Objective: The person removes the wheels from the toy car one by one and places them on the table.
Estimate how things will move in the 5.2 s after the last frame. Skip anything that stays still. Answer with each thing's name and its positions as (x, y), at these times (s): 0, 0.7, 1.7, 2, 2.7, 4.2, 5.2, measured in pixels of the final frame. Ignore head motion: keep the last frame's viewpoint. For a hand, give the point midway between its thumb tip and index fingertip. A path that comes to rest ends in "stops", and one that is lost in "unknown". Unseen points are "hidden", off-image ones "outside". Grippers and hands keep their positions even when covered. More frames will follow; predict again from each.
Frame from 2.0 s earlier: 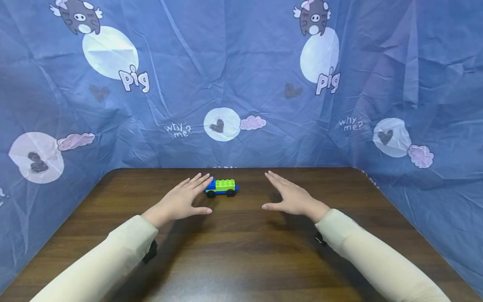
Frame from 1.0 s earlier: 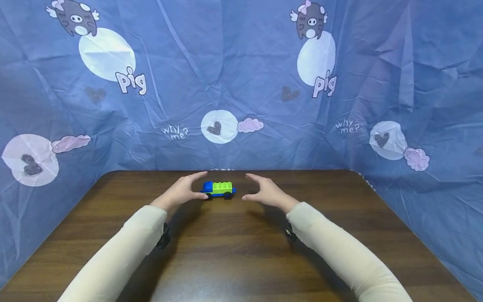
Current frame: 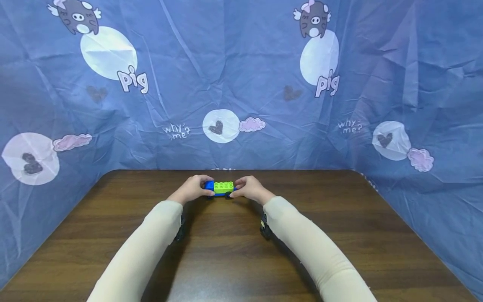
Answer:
green and blue toy car: (220, 188) (221, 188) (222, 182) (223, 177) (223, 175) (221, 179) (222, 183)
black toy wheel: (229, 195) (229, 195) (230, 189) (231, 185) (232, 180) stops
left hand: (214, 184) (217, 185) (217, 181) (219, 177) (224, 175) stops
right hand: (231, 187) (231, 190) (232, 184) (233, 179) (233, 174) (229, 181) (227, 185)

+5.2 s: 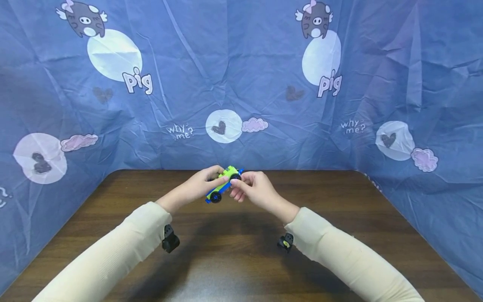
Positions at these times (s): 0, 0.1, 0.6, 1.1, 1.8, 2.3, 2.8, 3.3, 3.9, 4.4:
black toy wheel: (235, 179) (235, 179) (234, 177) (237, 176) (238, 173) (244, 170) (253, 170) (257, 171) (261, 176) (267, 182)
left hand: (227, 177) (227, 177) (225, 175) (227, 174) (224, 175) (222, 177) (221, 178) (218, 180) (218, 183) (218, 186)
right hand: (230, 184) (229, 184) (229, 182) (232, 180) (236, 174) (243, 171) (251, 169) (256, 170) (261, 175) (266, 180)

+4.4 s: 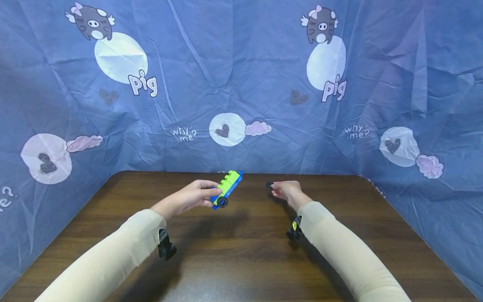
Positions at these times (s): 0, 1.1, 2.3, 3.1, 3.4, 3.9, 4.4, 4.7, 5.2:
green and blue toy car: (226, 188) (227, 188) (231, 189) (234, 185) (234, 185) (238, 184) stops
black toy wheel: (222, 202) (220, 201) (227, 203) (229, 201) (230, 200) (233, 199) stops
left hand: (221, 189) (222, 188) (226, 189) (229, 186) (229, 185) (232, 185) (234, 190) stops
right hand: (269, 184) (274, 190) (271, 193) (254, 195) (246, 198) (236, 201) (232, 205) stops

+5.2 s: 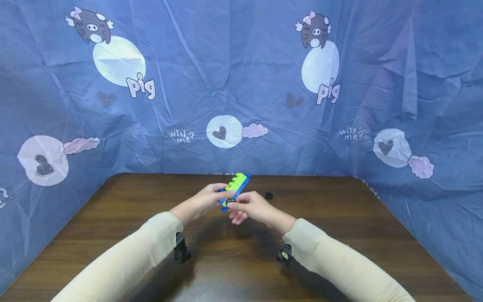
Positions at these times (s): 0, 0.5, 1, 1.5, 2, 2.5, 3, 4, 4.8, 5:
green and blue toy car: (235, 189) (234, 189) (234, 188) (232, 187) (227, 190) (225, 191) (222, 193) (225, 196) stops
black toy wheel: (231, 203) (230, 203) (230, 203) (230, 201) (236, 196) (243, 192) (253, 191) (278, 190) (282, 195) (281, 195)
left hand: (232, 190) (234, 191) (234, 191) (232, 189) (230, 191) (226, 192) (224, 194) (225, 198) stops
right hand: (228, 205) (227, 206) (227, 206) (229, 200) (235, 194) (243, 190) (253, 188) (277, 189) (280, 193) (282, 193)

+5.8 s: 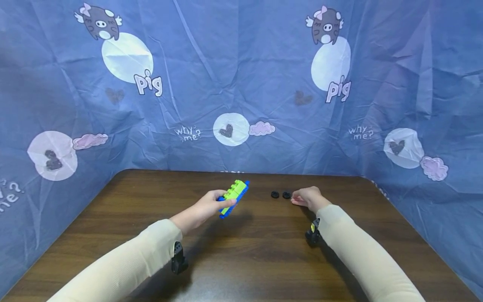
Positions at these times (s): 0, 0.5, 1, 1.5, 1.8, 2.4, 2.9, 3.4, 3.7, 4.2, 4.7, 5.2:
green and blue toy car: (233, 196) (235, 195) (236, 192) (239, 195) (241, 196) (243, 198) (244, 193) (244, 189) (242, 187) (240, 186) stops
left hand: (232, 197) (234, 195) (235, 195) (236, 197) (237, 198) (240, 197) (234, 191) (229, 188) (227, 185) stops
right hand: (289, 193) (287, 189) (276, 187) (262, 184) (255, 188) (251, 195) (253, 190) (253, 189) (251, 189) (248, 189) (246, 189) (243, 188)

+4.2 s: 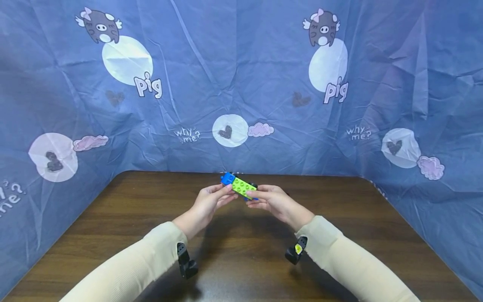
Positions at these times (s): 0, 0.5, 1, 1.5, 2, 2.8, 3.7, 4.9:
green and blue toy car: (239, 186) (238, 187) (236, 187) (233, 188) (230, 195) (234, 197) stops
black toy wheel: (230, 174) (236, 173) (235, 174) (240, 172) (239, 184) (246, 193) (246, 191) (250, 188)
left hand: (230, 184) (230, 183) (228, 183) (233, 182) (233, 190) (236, 194) (238, 195) (238, 190)
right hand: (247, 189) (245, 190) (242, 189) (239, 192) (236, 200) (240, 196) (242, 194) (249, 186)

